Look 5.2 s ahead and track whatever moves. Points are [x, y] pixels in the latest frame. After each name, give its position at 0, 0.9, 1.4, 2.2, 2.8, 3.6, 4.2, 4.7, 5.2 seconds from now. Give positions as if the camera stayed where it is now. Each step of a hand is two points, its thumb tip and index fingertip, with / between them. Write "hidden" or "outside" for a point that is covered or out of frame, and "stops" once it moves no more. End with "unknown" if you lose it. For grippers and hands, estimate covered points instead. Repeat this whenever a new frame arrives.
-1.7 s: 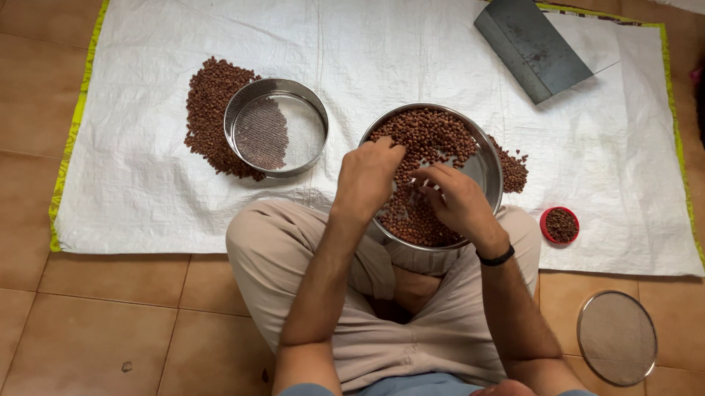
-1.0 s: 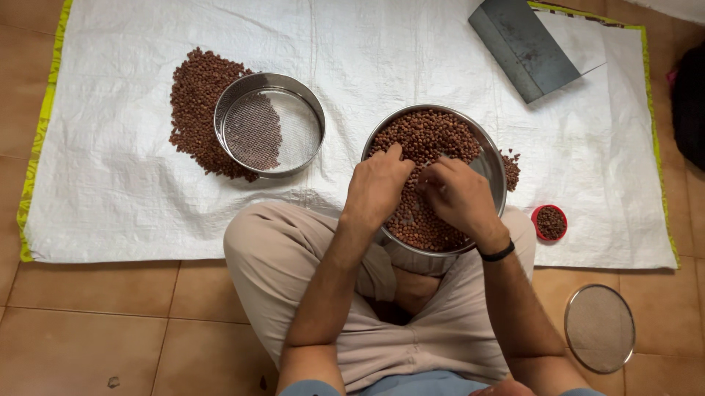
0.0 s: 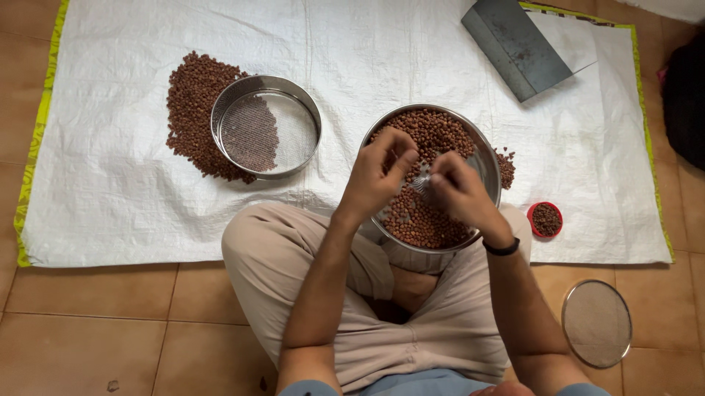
left hand: [418, 153]/[412, 154] [393, 171]/[398, 166] [413, 158]/[410, 156] [388, 169]/[396, 162] [392, 170]/[397, 170] [391, 173]/[400, 166] [384, 174]/[391, 164] [386, 172]/[394, 166] [386, 172]/[391, 169]
right hand: [432, 177]/[433, 175] [431, 170]/[423, 162] [423, 171]/[421, 163] [419, 164]/[414, 159] [457, 154]/[450, 156] [418, 182]/[417, 171] [454, 165]/[451, 166] [447, 175]/[431, 171] [435, 178]/[427, 173]

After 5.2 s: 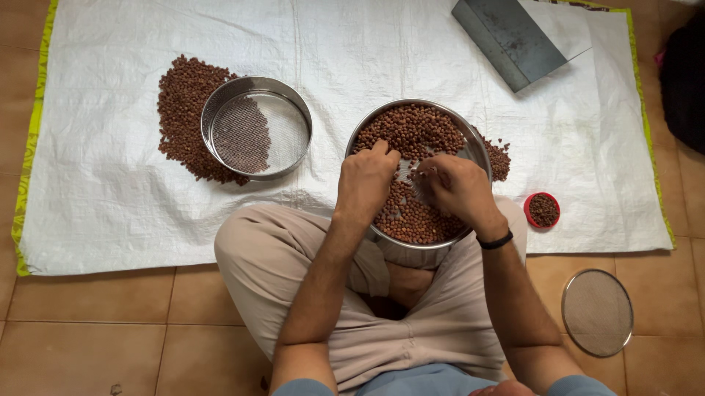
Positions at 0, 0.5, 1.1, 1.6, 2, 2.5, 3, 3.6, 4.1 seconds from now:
left hand: [381, 167]/[386, 164] [382, 161]/[386, 161] [381, 172]/[387, 164] [362, 139]/[373, 151] [389, 173]/[385, 164] [380, 187]/[390, 184] [394, 174]/[392, 170] [386, 178]/[381, 174] [370, 155]/[378, 167]
right hand: [429, 172]/[422, 167] [428, 174]/[426, 168] [412, 183]/[410, 177] [411, 181]/[411, 175] [435, 175]/[429, 182] [416, 191]/[413, 186] [412, 191]/[408, 186] [394, 196]/[398, 189] [403, 201]/[401, 194]

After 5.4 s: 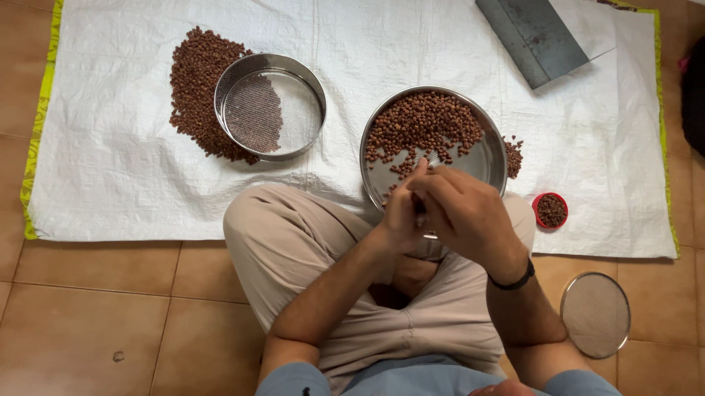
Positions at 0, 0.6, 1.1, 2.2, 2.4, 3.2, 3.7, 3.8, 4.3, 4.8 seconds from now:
left hand: [415, 167]/[435, 191] [397, 163]/[387, 152] [391, 178]/[396, 181] [288, 127]/[305, 139] [290, 127]/[309, 139] [300, 124]/[316, 134] [311, 124]/[327, 135] [312, 125]/[328, 136] [321, 125]/[336, 136] [333, 125]/[346, 136]
right hand: [424, 192]/[417, 185] [455, 185]/[440, 161] [451, 186]/[430, 158] [413, 184]/[390, 162] [410, 179]/[389, 158] [379, 193]/[377, 182] [384, 189]/[379, 171] [388, 178]/[387, 161] [382, 183]/[376, 175] [384, 181]/[380, 176]

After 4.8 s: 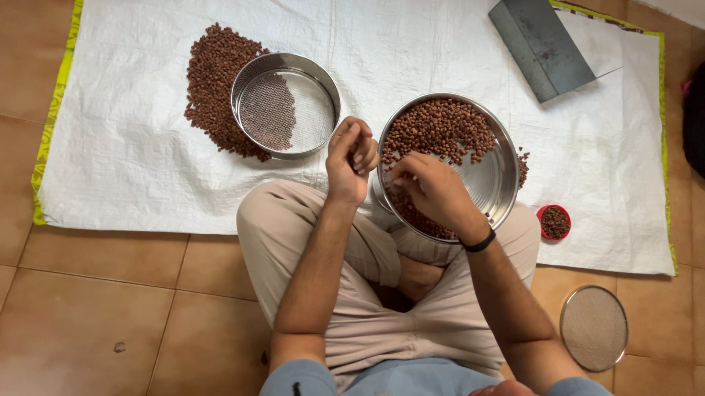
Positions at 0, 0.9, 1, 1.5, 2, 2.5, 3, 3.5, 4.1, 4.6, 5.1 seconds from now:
left hand: [353, 124]/[365, 135] [396, 141]/[414, 181] [376, 131]/[392, 166] [366, 124]/[381, 150] [399, 145]/[412, 182] [370, 130]/[374, 151] [374, 129]/[375, 149] [376, 128]/[378, 148] [380, 128]/[380, 149] stops
right hand: [399, 183]/[396, 177] [436, 161]/[434, 148] [435, 164]/[431, 155] [408, 196]/[411, 193] [424, 160]/[422, 155] [444, 166]/[431, 149] [411, 174]/[414, 167] [433, 165]/[430, 161] [440, 167]/[435, 156] [432, 171]/[434, 161] [468, 148]/[462, 145]

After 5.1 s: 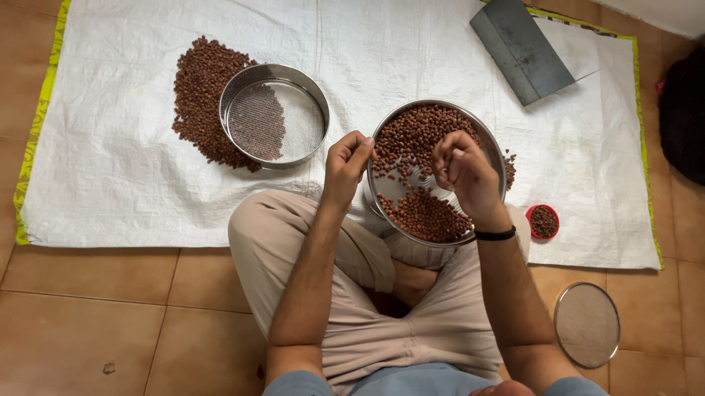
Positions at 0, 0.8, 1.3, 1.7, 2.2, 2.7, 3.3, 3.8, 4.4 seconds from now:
left hand: [369, 139]/[370, 160] [370, 139]/[372, 159] [369, 137]/[372, 157] [371, 138]/[372, 157] [372, 137]/[373, 155] [374, 140]/[383, 165] [366, 139]/[386, 172] [320, 127]/[333, 150] [318, 127]/[332, 147]
right hand: [452, 154]/[446, 152] [408, 170]/[408, 168] [406, 166]/[404, 160] [408, 162]/[406, 161] [395, 171]/[392, 167] [435, 154]/[428, 153] [432, 152]/[416, 146] [427, 177]/[415, 161] [395, 322]/[388, 320]

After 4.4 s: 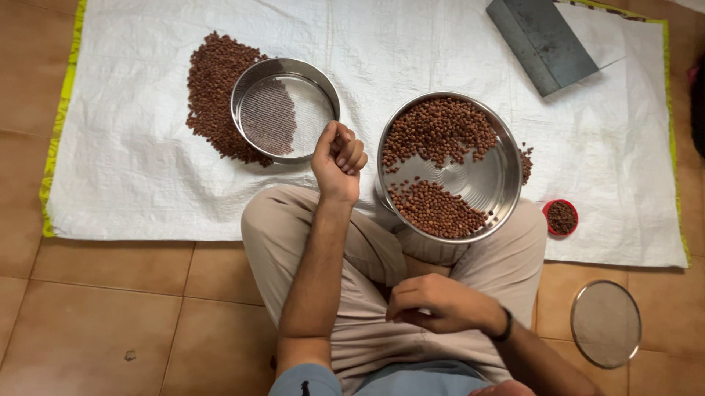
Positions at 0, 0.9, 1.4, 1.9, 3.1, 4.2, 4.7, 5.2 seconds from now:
round steel pan of brown chickpeas: [449, 167] [441, 180] [439, 182] [436, 180] [494, 149] stops
left hand: [328, 123]/[342, 143] [426, 186]/[423, 182] [428, 193]/[423, 188] [428, 183]/[427, 179] [444, 204]/[471, 238] [424, 161]/[417, 161] [403, 169]/[410, 167] [408, 149]/[415, 158]
right hand: [406, 317]/[400, 315] [390, 235]/[381, 221] [388, 234]/[381, 221] [404, 255]/[398, 242] [488, 216]/[489, 212] [457, 171]/[457, 166] [452, 168]/[454, 161] [454, 167]/[448, 164]

